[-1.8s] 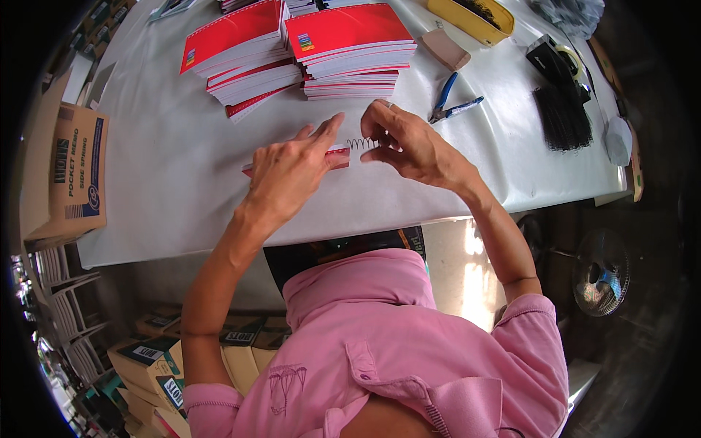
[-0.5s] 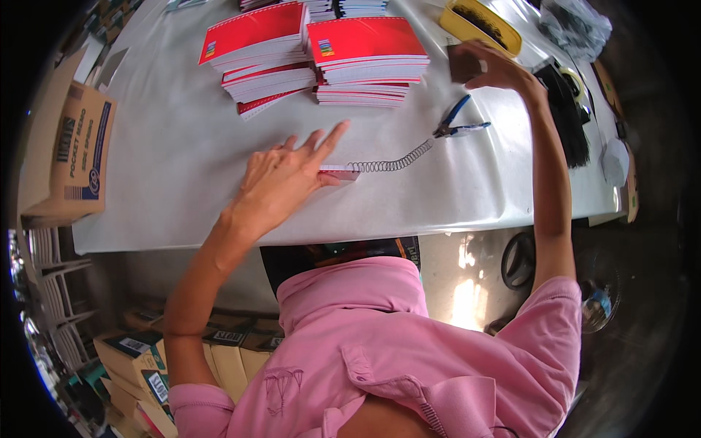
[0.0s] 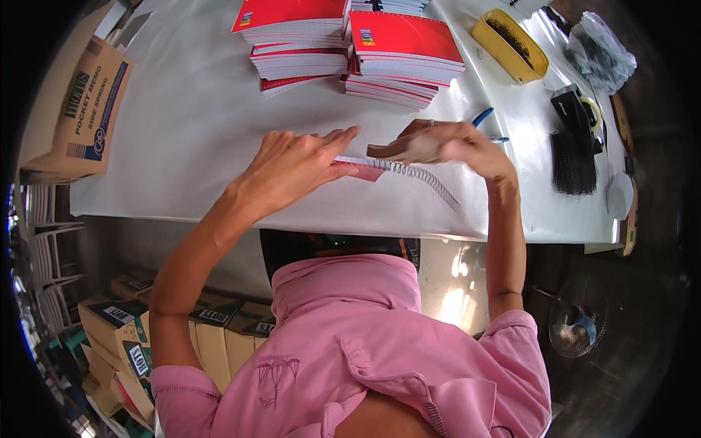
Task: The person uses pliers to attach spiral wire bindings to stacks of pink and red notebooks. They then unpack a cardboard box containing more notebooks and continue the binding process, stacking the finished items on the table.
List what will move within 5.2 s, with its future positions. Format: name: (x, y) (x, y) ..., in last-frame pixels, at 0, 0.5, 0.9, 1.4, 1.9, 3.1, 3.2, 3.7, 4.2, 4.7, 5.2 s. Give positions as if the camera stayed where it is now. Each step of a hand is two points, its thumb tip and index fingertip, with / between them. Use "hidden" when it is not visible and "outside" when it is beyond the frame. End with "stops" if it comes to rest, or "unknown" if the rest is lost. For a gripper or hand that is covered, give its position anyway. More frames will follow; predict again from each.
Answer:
red pocket notebook: (340, 168) (339, 161) (343, 152) (346, 149) (356, 148) (376, 154) (376, 155) (379, 155) (381, 152) (371, 153) (377, 136)
black spiral wire coil: (419, 173) (404, 166) (398, 149) (400, 155) (400, 150) (400, 150) (398, 150) (390, 149) (391, 144) (380, 138) (389, 122)
small brown block: (401, 149) (393, 146) (399, 129) (373, 126) (376, 126) (373, 125) (380, 125) (382, 124) (514, 98) (549, 123) (549, 123)
blue-handled pliers: (486, 127) (486, 127) (486, 127) (486, 127) (486, 127) (486, 127) (486, 127) (486, 127) (486, 127) (486, 127) (470, 134)
left hand: (352, 174)/(351, 130) (350, 165)/(349, 122) (347, 157)/(346, 111) (350, 150)/(308, 70) (354, 148)/(311, 81) (356, 152)/(328, 90) (355, 151)/(327, 91) (353, 149)/(335, 94) (356, 151)/(361, 114) stops
right hand: (418, 157)/(402, 148) (423, 148)/(399, 140) (409, 131)/(394, 131) (398, 121)/(387, 131) (394, 119)/(386, 122) (383, 131)/(379, 130) (393, 127)/(382, 130) (400, 117)/(395, 134) (512, 105)/(508, 100) (393, 147)/(385, 128) (465, 143)/(460, 117)

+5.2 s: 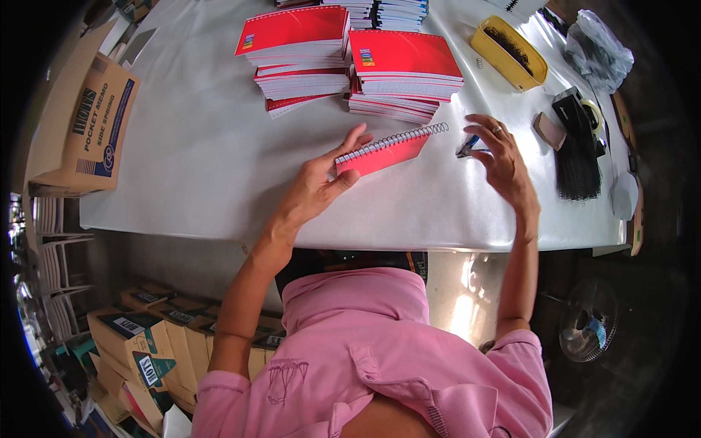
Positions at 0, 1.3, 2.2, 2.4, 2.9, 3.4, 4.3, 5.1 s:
red pocket notebook: (381, 154) (232, 154) (194, 169) stops
black spiral wire coil: (392, 140) (245, 158) (212, 158) stops
blue-handled pliers: (473, 147) (437, 159) (463, 170) stops
red pocket notebook: (403, 53) (403, 53) (370, 177) (352, 180) (358, 176) (352, 179) (349, 177) (344, 173)
left hand: (364, 168)/(368, 133) (242, 184)/(233, 145) (327, 176)/(337, 138) (326, 183)/(305, 127) (371, 188)/(385, 144) (362, 189)/(373, 145) (373, 182)/(378, 142) (384, 180)/(389, 137)
right hand: (469, 155)/(462, 130) (418, 154)/(431, 146) (397, 178)/(404, 158) (369, 185)/(378, 176) (420, 163)/(420, 137) (560, 139)/(566, 138) (566, 134)/(565, 125) (412, 171)/(409, 162)

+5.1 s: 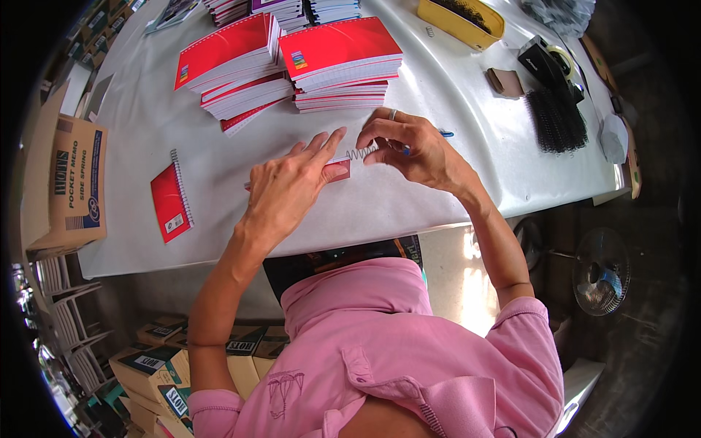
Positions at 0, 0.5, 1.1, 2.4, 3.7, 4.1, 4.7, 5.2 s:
small brown block: (505, 83) (505, 83) (505, 83) (355, 147) (341, 133) (311, 143) (479, 79) (479, 79)
blue-handled pliers: (429, 140) (429, 140) (429, 140) (429, 140) (429, 140) (429, 140) (419, 144) (329, 179)
red pocket notebook: (307, 175) (304, 174) (305, 175) (301, 180) (315, 169) (315, 168) (322, 162) (293, 144)
black spiral wire coil: (375, 150) (374, 151) (396, 151) (382, 164) (350, 162) (328, 160) (326, 138) (305, 134)
left hand: (344, 174)/(340, 129) (344, 172)/(338, 129) (346, 174)/(347, 128) (329, 186)/(312, 128) (309, 167)/(264, 115) (306, 168)/(269, 117) (305, 166)/(304, 132) (300, 168)/(285, 122)
right hand: (371, 158)/(365, 149) (362, 157)/(365, 150) (355, 167)/(363, 153) (369, 150)/(345, 145) (341, 127)/(331, 128) (316, 140)/(317, 136) (423, 156)/(422, 129) (329, 202)/(327, 163)

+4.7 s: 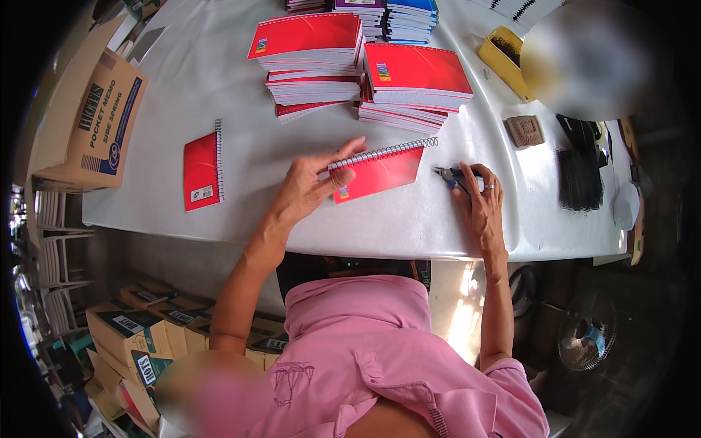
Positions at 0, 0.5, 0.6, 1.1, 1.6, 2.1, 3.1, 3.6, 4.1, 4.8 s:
blue-handled pliers: (458, 177) (385, 191) (382, 193) (418, 168) (431, 166) stops
red pocket notebook: (378, 173) (362, 149) (359, 150) (323, 170) (184, 189) (204, 166) (198, 170) stops
black spiral wire coil: (383, 151) (371, 143) (368, 144) (332, 164) (174, 217) (175, 205) (179, 180) stops
red pocket notebook: (417, 69) (417, 69) (417, 69) (417, 69) (417, 69) (422, 68) (345, 183) (333, 183) (334, 184) (340, 179)
left hand: (358, 173)/(361, 140) (353, 173)/(356, 126) (359, 173)/(356, 125) (331, 194)/(319, 138) (188, 164)/(186, 147) (221, 158)/(215, 140) (335, 184)/(306, 113) (362, 196)/(366, 151) (367, 190)/(367, 149) (370, 183)/(367, 142)
right hand: (459, 189)/(465, 164) (378, 212)/(387, 176) (376, 212)/(384, 177) (411, 182)/(419, 146) (207, 225)/(198, 204) (469, 71)/(474, 84) (386, 196)/(382, 184) (488, 148)/(496, 128) (556, 163)/(560, 166) (563, 129)/(562, 121)

